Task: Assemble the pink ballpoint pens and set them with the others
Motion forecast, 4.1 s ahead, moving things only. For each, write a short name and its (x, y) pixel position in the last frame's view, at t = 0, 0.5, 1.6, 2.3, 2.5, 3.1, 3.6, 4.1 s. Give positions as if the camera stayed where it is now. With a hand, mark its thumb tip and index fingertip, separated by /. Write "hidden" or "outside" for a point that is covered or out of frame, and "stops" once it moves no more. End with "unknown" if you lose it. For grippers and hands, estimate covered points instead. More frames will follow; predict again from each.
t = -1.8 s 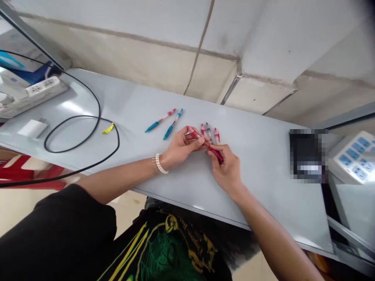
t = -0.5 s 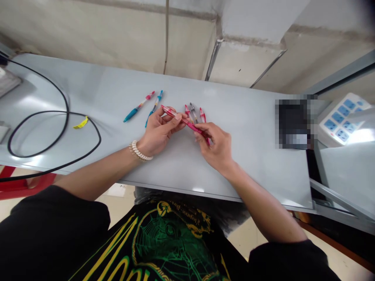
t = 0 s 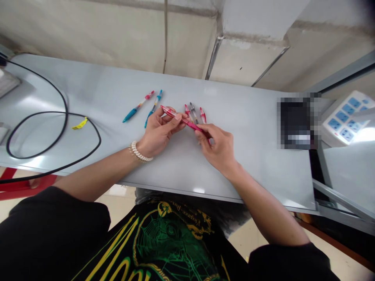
pink ballpoint pen: (183, 119) (183, 119) (181, 120) (180, 118) (180, 118) (179, 119) (151, 90) (133, 83)
left hand: (185, 116)/(176, 115) (186, 117)/(175, 115) (184, 117)/(174, 115) (184, 117)/(172, 113) (184, 115)/(171, 112) (184, 118)/(173, 113) (159, 88)/(159, 93) (142, 88)/(141, 86)
right hand: (196, 132)/(195, 129) (197, 132)/(193, 130) (195, 134)/(189, 128) (200, 129)/(193, 131) (195, 131)/(192, 125) (195, 132)/(193, 136) (204, 130)/(200, 131) (206, 128)/(202, 130)

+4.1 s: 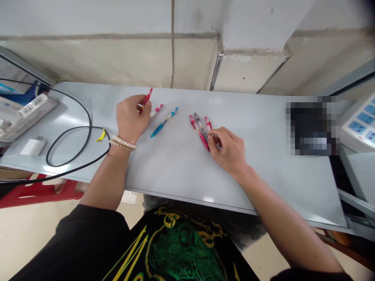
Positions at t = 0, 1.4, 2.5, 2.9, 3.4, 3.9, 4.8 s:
pink ballpoint pen: (145, 99) (162, 121) stops
pink ballpoint pen: (210, 127) (191, 130) (190, 132) (188, 131) (193, 132) (193, 133) (188, 137)
left hand: (153, 103)/(152, 101) (192, 127)/(187, 129) (191, 129)/(187, 129) (192, 128)/(186, 130) (192, 126)/(186, 129) (192, 127)/(188, 129) (195, 125)/(184, 136)
right hand: (212, 137)/(208, 139) (203, 138)/(201, 139) (202, 140)/(199, 149) (202, 141)/(194, 134) (207, 137)/(200, 137) (204, 140)/(196, 133) (196, 149)/(191, 147)

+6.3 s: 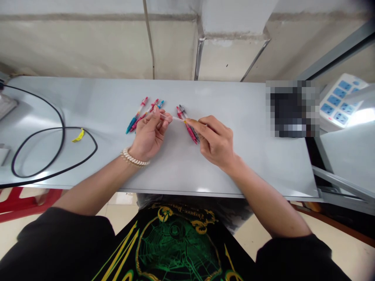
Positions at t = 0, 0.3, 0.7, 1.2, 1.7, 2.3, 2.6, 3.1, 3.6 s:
pink ballpoint pen: (172, 118) (173, 121) (171, 119) (177, 124) (177, 123) (177, 123) (176, 123) (177, 124) (163, 130)
left hand: (159, 102)/(163, 112) (167, 112)/(171, 115) (161, 108)/(166, 114) (172, 113)/(166, 120) (171, 112)/(164, 119) (170, 111)/(164, 118) (170, 110)/(164, 118) (171, 112)/(165, 118) (154, 103)/(163, 109)
right hand: (204, 128)/(186, 121) (201, 127)/(185, 121) (203, 131)/(185, 123) (194, 133)/(184, 123) (190, 132)/(190, 119) (190, 131)/(190, 122) (191, 132)/(188, 129) (188, 135)/(184, 127) (184, 137)/(186, 142)

